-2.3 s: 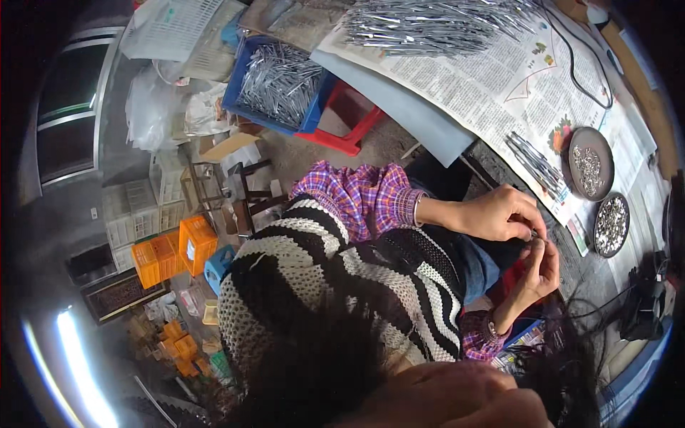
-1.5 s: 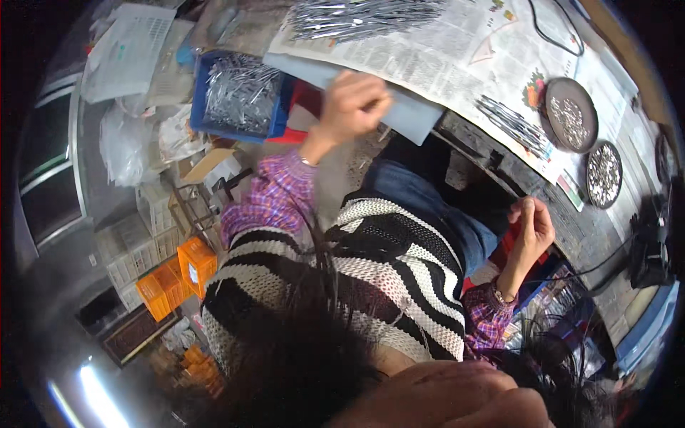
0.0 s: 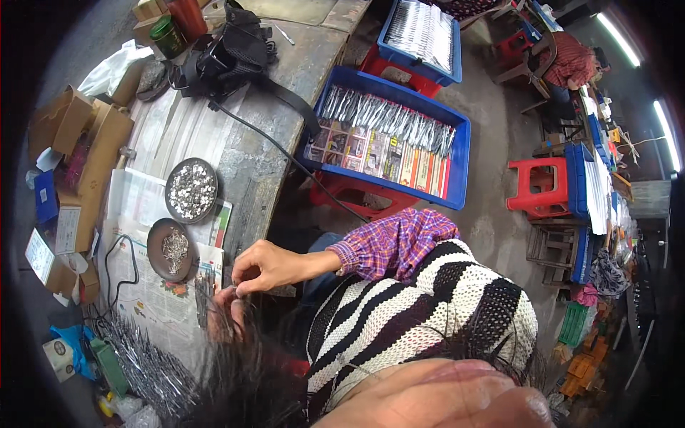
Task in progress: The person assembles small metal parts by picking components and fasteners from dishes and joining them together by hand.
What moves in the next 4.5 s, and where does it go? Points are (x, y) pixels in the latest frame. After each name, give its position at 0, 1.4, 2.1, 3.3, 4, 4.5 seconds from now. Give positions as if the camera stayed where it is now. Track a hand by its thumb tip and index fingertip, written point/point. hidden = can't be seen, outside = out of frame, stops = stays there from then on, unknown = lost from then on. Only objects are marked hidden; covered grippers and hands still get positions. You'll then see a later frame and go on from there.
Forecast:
bundle of slim metal tools: (204, 300) (205, 286) (210, 276) (207, 278) (185, 282) (179, 296)
slim metal tool piece: (234, 289) (193, 291) hidden hidden hidden hidden
left hand: (235, 303)/(227, 289) (197, 288)/(188, 280) (221, 285)/(194, 279) (209, 286)/(197, 275) (192, 283)/(169, 276) (182, 299)/(154, 294)
right hand: (242, 289)/(240, 283) (261, 286)/(260, 286) (268, 278)/(266, 278) (258, 275)/(258, 274) (210, 289)/(171, 265) (201, 299)/(167, 282)

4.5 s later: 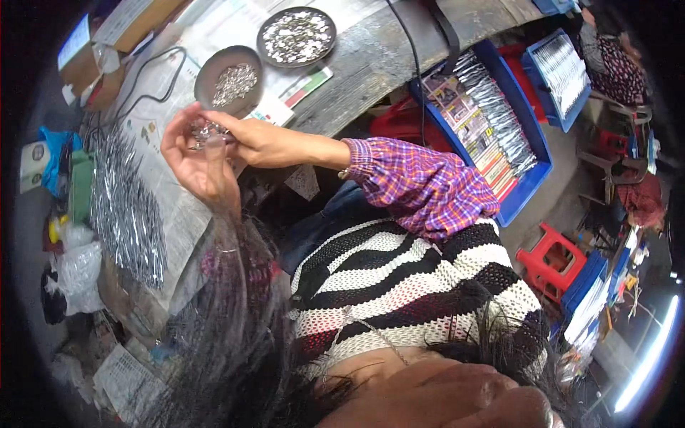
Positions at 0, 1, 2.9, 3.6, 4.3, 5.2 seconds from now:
bundle of slim metal tools: (208, 134) (450, 98) (455, 71) (455, 73) (433, 86) (433, 86)
left hand: (216, 135)/(184, 115) (244, 171)/(217, 149) (231, 171)/(226, 157) (224, 173)/(220, 159) (236, 173)/(228, 158) (242, 173)/(230, 157)
right hand: (229, 150)/(203, 113) (442, 96)/(441, 98) (457, 76)/(460, 76) (455, 78)/(458, 76) (460, 79)/(464, 78) (439, 98)/(444, 102)

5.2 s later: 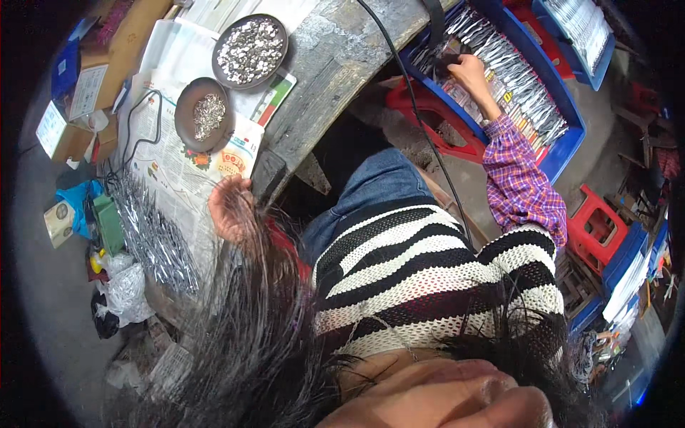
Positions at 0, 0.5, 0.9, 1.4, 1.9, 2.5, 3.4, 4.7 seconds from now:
right hand: (446, 63)/(454, 65) (445, 71)/(448, 78) (445, 68)/(446, 76) (443, 71)/(443, 76) (444, 70)/(441, 72) (459, 48)/(461, 42) (412, 43)/(405, 33) (307, 207)/(289, 199)

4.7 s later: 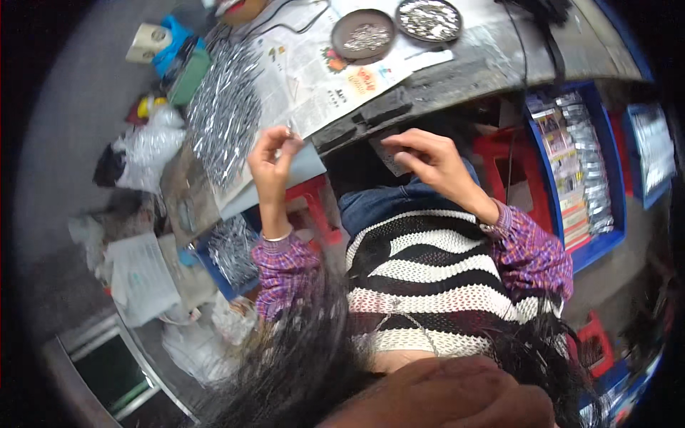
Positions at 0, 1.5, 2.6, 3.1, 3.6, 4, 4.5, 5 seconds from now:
slim metal tool piece: (290, 134) (404, 151) (379, 156) (372, 161) (364, 162) (356, 163) (376, 158) (396, 138)
left hand: (293, 139)/(289, 135) (389, 142)/(392, 136) (340, 47)/(341, 42) (342, 44)/(340, 41) (323, 47)/(320, 44) (306, 56)/(307, 45) (316, 82)/(319, 74) (361, 123)/(368, 116)
right hand: (401, 159)/(390, 142) (412, 145)/(407, 140) (391, 164)/(381, 160) (383, 168)/(376, 162) (377, 170)/(367, 164) (371, 177)/(363, 169) (392, 169)/(381, 164) (409, 148)/(401, 139)

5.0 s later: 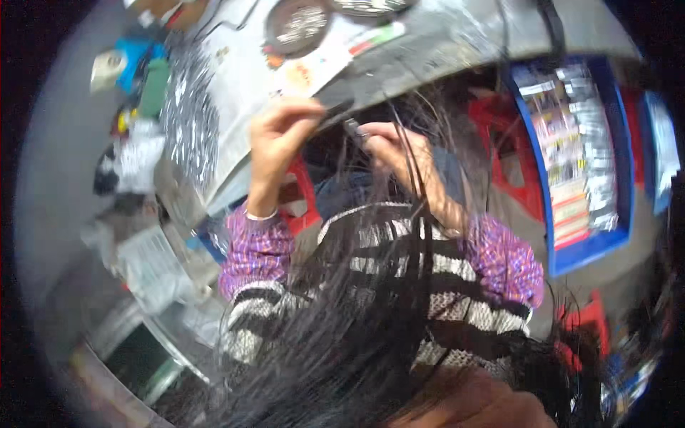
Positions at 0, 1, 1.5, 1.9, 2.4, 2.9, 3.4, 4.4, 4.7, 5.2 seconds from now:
slim metal tool piece: (354, 132) (351, 116) (347, 108) (344, 108) (350, 109) (352, 114) (325, 117) (323, 104) (341, 107) (342, 114)
left hand: (312, 122)/(318, 113) (342, 113)/(334, 107) (330, 94)/(332, 86) (336, 104)/(341, 99) (342, 105)/(348, 101) (343, 110)/(347, 105) (299, 117)/(316, 103) (325, 106)/(328, 93) (336, 114)/(336, 100) (339, 122)/(339, 107)
right hand: (369, 143)/(362, 132) (368, 127)/(365, 113) (359, 123)/(353, 114) (356, 122)/(350, 113) (365, 123)/(360, 115) (365, 127)/(359, 119) (369, 130)/(362, 122) (410, 118)/(402, 112) (431, 100)/(419, 91) (428, 7)/outside

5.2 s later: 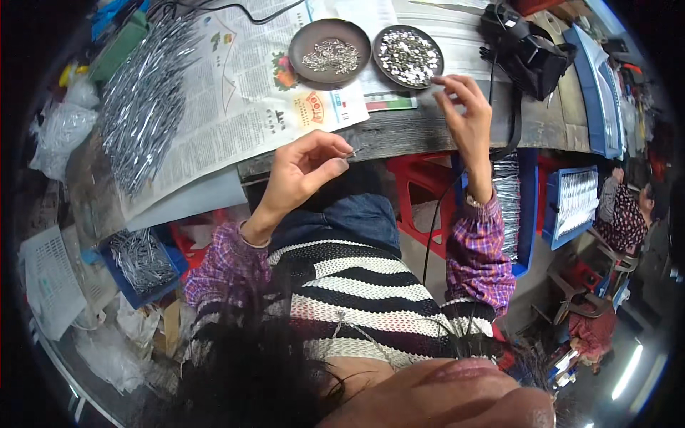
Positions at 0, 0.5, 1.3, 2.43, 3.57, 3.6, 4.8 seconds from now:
slim metal tool piece: (347, 156) (346, 155) (350, 155) (348, 156) (359, 149) stops
left hand: (342, 163)/(346, 150) (343, 164)/(345, 150) (346, 167)/(349, 152) (346, 166)/(350, 152) (353, 155)/(362, 139) stops
right hand: (439, 93)/(438, 80) (435, 82)/(433, 68) (445, 91)/(437, 75) (437, 95)/(437, 85) (371, 150)/(380, 139) (371, 150)/(380, 138) (374, 147)/(369, 145)

